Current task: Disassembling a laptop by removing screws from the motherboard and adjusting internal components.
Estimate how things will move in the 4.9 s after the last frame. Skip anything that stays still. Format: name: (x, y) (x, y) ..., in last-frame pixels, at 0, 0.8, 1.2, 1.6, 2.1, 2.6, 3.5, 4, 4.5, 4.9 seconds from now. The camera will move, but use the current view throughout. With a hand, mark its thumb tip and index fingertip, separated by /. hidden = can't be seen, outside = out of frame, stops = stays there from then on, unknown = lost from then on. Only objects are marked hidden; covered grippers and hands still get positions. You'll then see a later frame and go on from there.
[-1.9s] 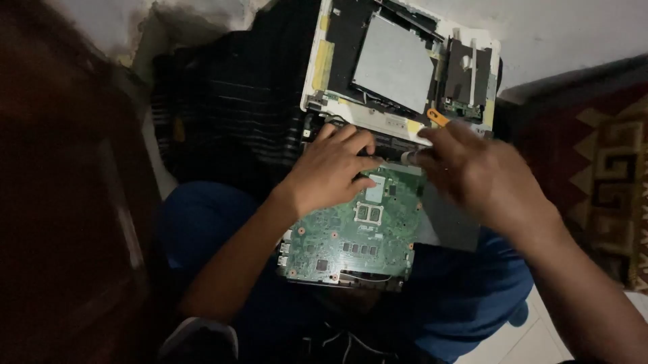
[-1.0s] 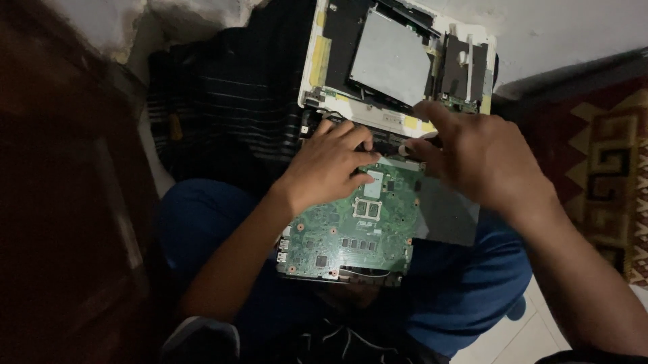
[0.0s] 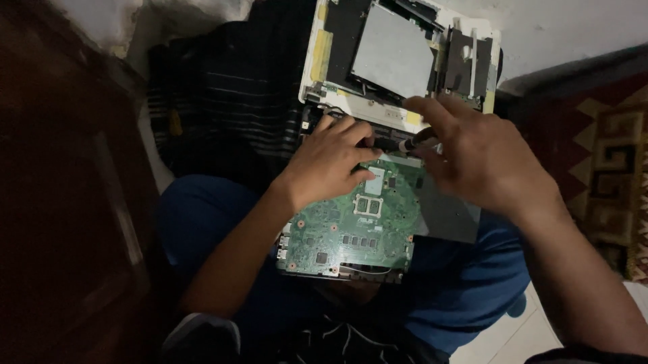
black and white screwdriver: (417, 142) (419, 143) (416, 144) (418, 142) (418, 142) (417, 145) (414, 141) (508, 137) (552, 183) (550, 191)
left hand: (372, 177)/(380, 154) (372, 177)/(379, 155) (372, 177)/(378, 156) (372, 177)/(379, 155) (372, 178)/(376, 157) (371, 177)/(377, 157) (378, 178)/(370, 163) (377, 180)/(375, 161) (392, 194)/(397, 156) (462, 204)/(457, 195)
right hand: (423, 151)/(409, 103) (424, 151)/(412, 98) (419, 140)/(425, 103) (425, 150)/(415, 101) (419, 156)/(411, 102) (425, 149)/(420, 133) (419, 140)/(417, 128) (482, 145)/(501, 126) (559, 187)/(564, 190) (551, 195)/(569, 196)

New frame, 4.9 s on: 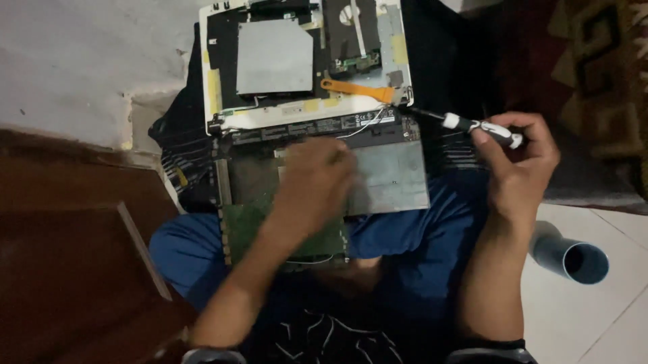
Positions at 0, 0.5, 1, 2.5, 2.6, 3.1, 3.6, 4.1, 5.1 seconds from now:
black and white screwdriver: (472, 126) (476, 123) (467, 125) (387, 192) (387, 193) (365, 234) (315, 272) (316, 267) (318, 249)
left hand: (358, 177)/(351, 169) (380, 179)/(393, 179) (376, 166)/(388, 162) (324, 157)/(316, 143) (325, 156)/(317, 141) (297, 221)/(283, 199) (253, 260)/(240, 249) (262, 267)/(247, 252) (260, 241)/(240, 221)
right hand: (477, 130)/(496, 124) (482, 127)/(499, 121) (473, 128)/(490, 124) (382, 203)/(413, 204) (382, 205)/(413, 205) (372, 261)/(387, 254) (339, 296)/(336, 289) (321, 284)/(346, 268) (323, 251)/(338, 243)

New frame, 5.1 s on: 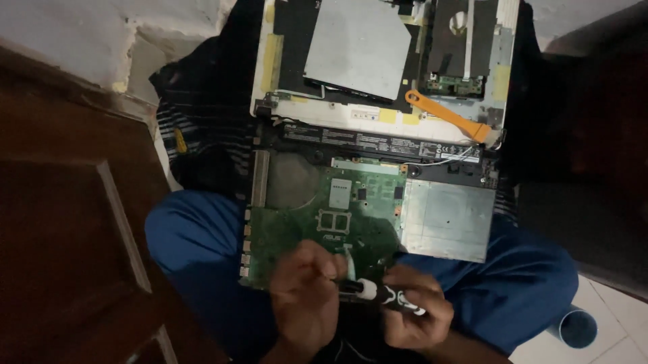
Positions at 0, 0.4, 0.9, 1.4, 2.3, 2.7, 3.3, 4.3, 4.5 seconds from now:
black and white screwdriver: (381, 294) (381, 291) (384, 305) (405, 315) (404, 315) (401, 311) (397, 263) (422, 273) (425, 251)
left hand: (326, 281)/(308, 252) (330, 282)/(310, 254) (331, 303)/(327, 279) (334, 307)/(334, 287) (331, 292)/(322, 270) (333, 293)/(329, 277) (363, 274)/(367, 258) (394, 278)/(412, 270) (355, 253)/(368, 209)
right hand: (386, 297)/(409, 294) (391, 305)/(411, 290) (390, 321)/(411, 302) (408, 338)/(428, 312) (410, 335)/(426, 311) (404, 322)/(426, 311) (416, 284)/(410, 256) (445, 301)/(428, 263) (442, 266)/(441, 244)

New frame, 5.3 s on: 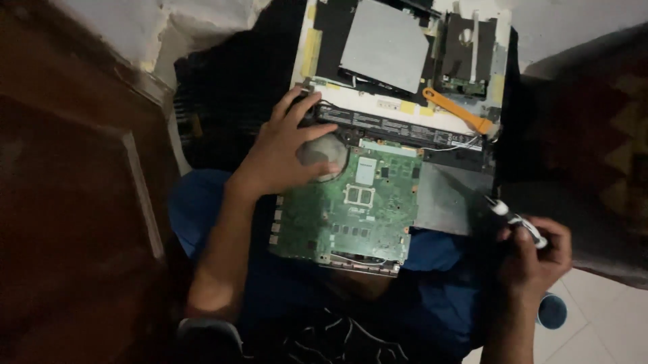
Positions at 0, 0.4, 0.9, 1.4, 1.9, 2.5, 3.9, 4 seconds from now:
black and white screwdriver: (513, 219) (504, 211) (483, 214) (383, 180) (377, 177) (369, 175) (353, 166) (355, 164)
left hand: (338, 166)/(338, 129) (325, 177)/(333, 128) (332, 190)/(333, 130) stops
right hand: (521, 227)/(532, 224) (510, 218)/(520, 218) (486, 220)/(501, 220) (395, 197)/(395, 180) (389, 193)/(387, 174) (386, 194)/(372, 173) (347, 176)/(349, 128) (358, 183)/(339, 129)

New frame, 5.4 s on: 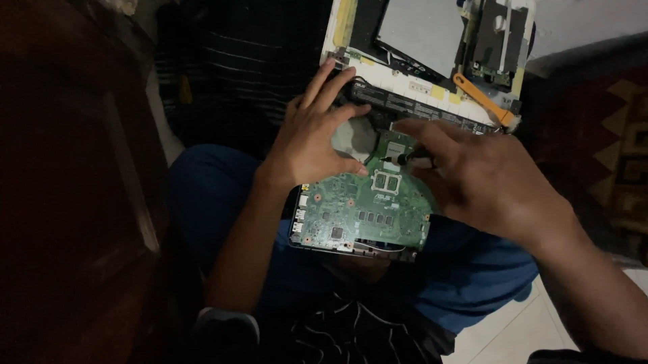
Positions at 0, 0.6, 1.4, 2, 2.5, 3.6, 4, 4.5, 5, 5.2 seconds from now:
black and white screwdriver: (416, 159) (415, 157) (409, 156) (408, 159) (410, 160) (410, 153) (527, 169) (525, 220) (527, 229) (524, 232)
left hand: (364, 175)/(368, 114) (365, 174)/(368, 115) (365, 175)/(369, 114) (363, 175)/(367, 114) (364, 174)/(367, 115) (363, 172)/(368, 112) (368, 172)/(375, 110) (441, 205)/(458, 165) (502, 216)/(505, 200) (514, 221)/(518, 205)
right hand: (414, 177)/(399, 127) (416, 174)/(402, 121) (406, 170)/(394, 128) (413, 172)/(393, 133) (411, 172)/(403, 128) (405, 159)/(412, 143) (524, 173)/(560, 146) (521, 221)/(545, 218) (526, 233)/(548, 227) (526, 237)/(549, 232)

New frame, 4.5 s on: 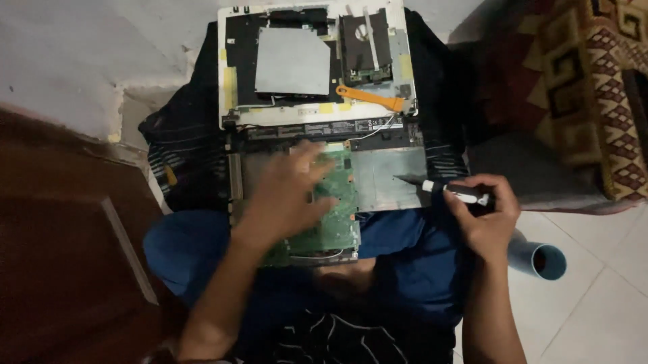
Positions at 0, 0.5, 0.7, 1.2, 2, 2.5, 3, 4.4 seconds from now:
black and white screwdriver: (448, 190) (452, 198) (456, 202) (456, 202) (492, 210) (482, 200) (369, 168) (313, 152)
left hand: (333, 203)/(336, 164) (393, 194)/(397, 179) (406, 196)/(408, 180) (410, 190)/(407, 194) (450, 211)/(442, 212) (323, 193)/(319, 194) (316, 195)/(300, 156) (315, 196)/(298, 157)
right hand: (444, 193)/(466, 182) (451, 202)/(475, 190) (457, 207)/(482, 194) (454, 206)/(480, 194) (500, 217)/(512, 200) (490, 207)/(506, 193) (375, 177)/(378, 162) (318, 164)/(311, 149)

